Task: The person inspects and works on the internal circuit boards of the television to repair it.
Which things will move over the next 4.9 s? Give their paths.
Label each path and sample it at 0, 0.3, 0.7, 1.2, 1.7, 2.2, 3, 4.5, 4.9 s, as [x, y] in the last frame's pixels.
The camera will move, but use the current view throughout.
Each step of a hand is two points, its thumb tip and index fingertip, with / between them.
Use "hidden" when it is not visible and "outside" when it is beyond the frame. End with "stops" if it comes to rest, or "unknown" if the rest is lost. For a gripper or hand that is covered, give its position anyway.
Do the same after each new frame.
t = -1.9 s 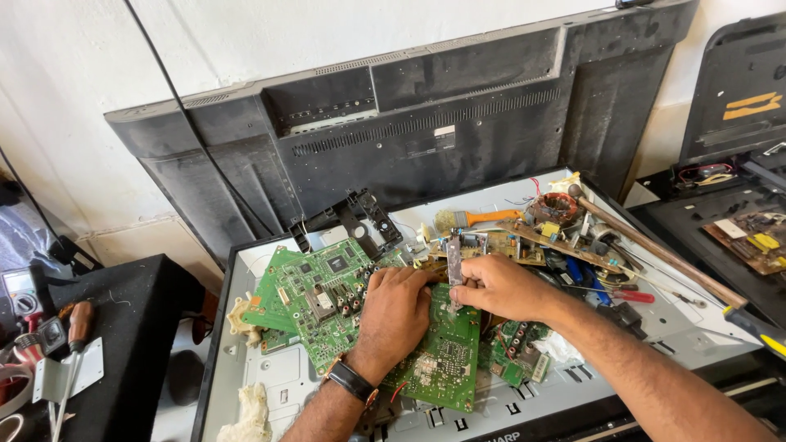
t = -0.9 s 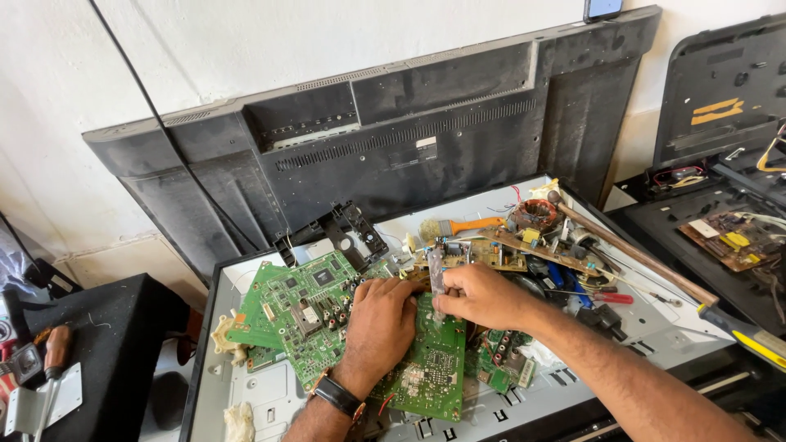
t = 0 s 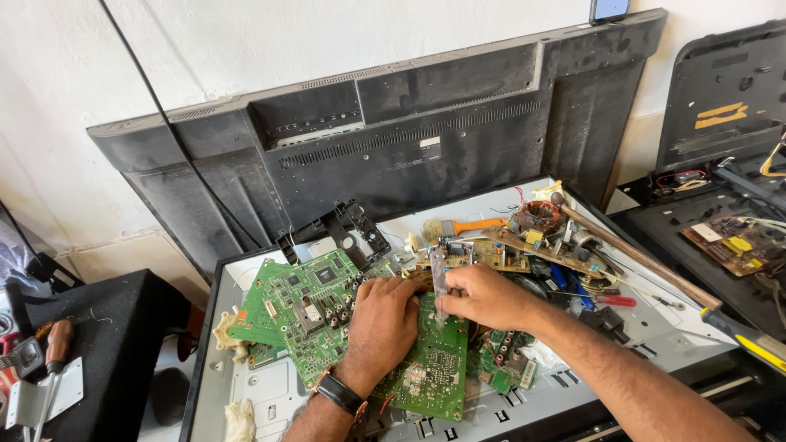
flat metal blade: [438, 280] [438, 282] [440, 277] [441, 277] [441, 279] [444, 277] [448, 276] [459, 268] [456, 268]
left hand: [410, 299]/[424, 290] [410, 300]/[424, 289] [410, 300]/[423, 290] [412, 300]/[422, 288] [411, 300]/[422, 290] [417, 300]/[425, 291] [51, 341]/[52, 345] outside outside
right hand: [437, 306]/[462, 306] [437, 306]/[464, 304] [436, 302]/[464, 303] [437, 303]/[467, 300] [438, 303]/[468, 301] [448, 302]/[465, 311] [450, 301]/[470, 308] [461, 293]/[485, 295] [459, 293]/[485, 296]

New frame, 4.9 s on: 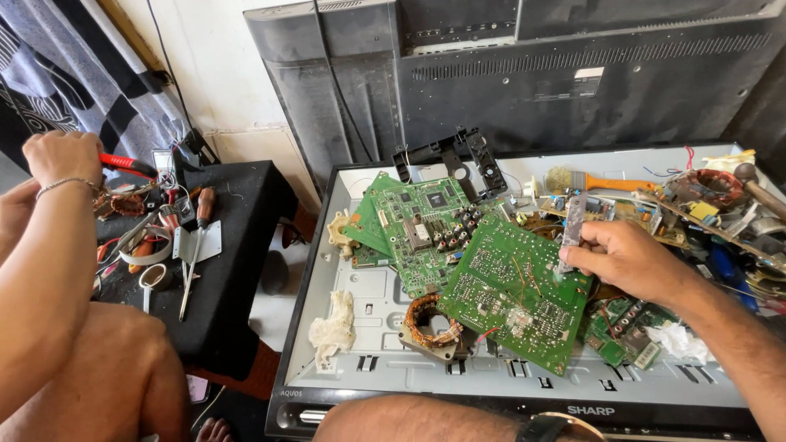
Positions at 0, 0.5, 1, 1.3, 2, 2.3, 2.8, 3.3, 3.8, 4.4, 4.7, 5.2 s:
flat metal blade: [571, 231] [574, 231] [591, 190] [575, 216] [537, 204] [526, 204] stops
yellow-handled paintbrush: hidden hidden hidden hidden [652, 269] [674, 292] [620, 262] [625, 265] [621, 269] [652, 272] [657, 277] [735, 349]
left hand: [92, 155]/[94, 155] [95, 164]/[94, 161] [471, 222]/[459, 220] [589, 222]/[582, 232] [544, 213]/[550, 236] [533, 212]/[538, 236] [530, 218]/[538, 239] [531, 217]/[539, 236] [535, 217]/[543, 238] [536, 218]/[537, 245] [537, 217]/[540, 244] [535, 213]/[542, 238]
right hand: [565, 259]/[598, 269] [567, 258]/[600, 268] [578, 246]/[571, 240] [555, 263]/[561, 268] [671, 294]/[660, 300] [710, 344]/[716, 315] [646, 304]/[633, 291] [649, 310]/[631, 305] [649, 313]/[634, 310] [666, 321]/[660, 304] [692, 321]/[684, 306] [578, 356]/[588, 301]

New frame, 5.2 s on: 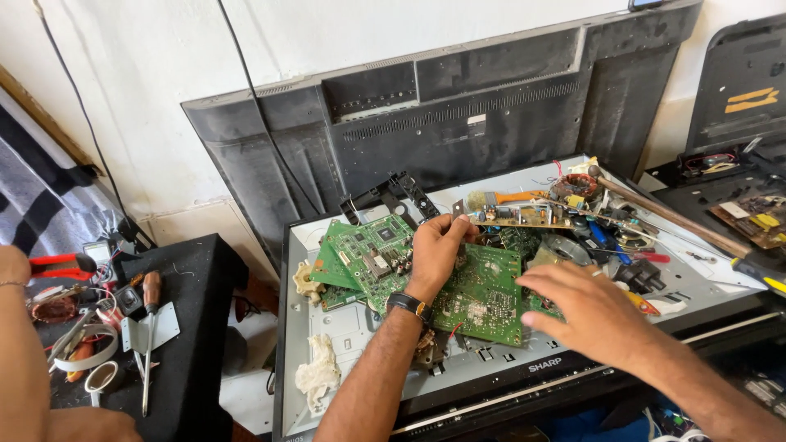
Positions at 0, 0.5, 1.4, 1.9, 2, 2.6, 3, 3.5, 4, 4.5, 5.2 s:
flat metal blade: [458, 212] [478, 211] [496, 223] [492, 227] [496, 222] [491, 232] [498, 229] [510, 228] [516, 227] [515, 225] [509, 228]
left hand: [466, 216]/[476, 234] [492, 207]/[497, 226] [468, 240]/[462, 237] stops
right hand: [525, 316]/[520, 274] [474, 247]/[484, 251] [489, 244]/[496, 245] [485, 248]/[494, 248] [485, 245]/[494, 245] [486, 251]/[497, 248] [488, 252]/[504, 249] [497, 245]/[520, 258] [503, 234]/[524, 248] [507, 235]/[512, 245] [506, 237]/[510, 244]

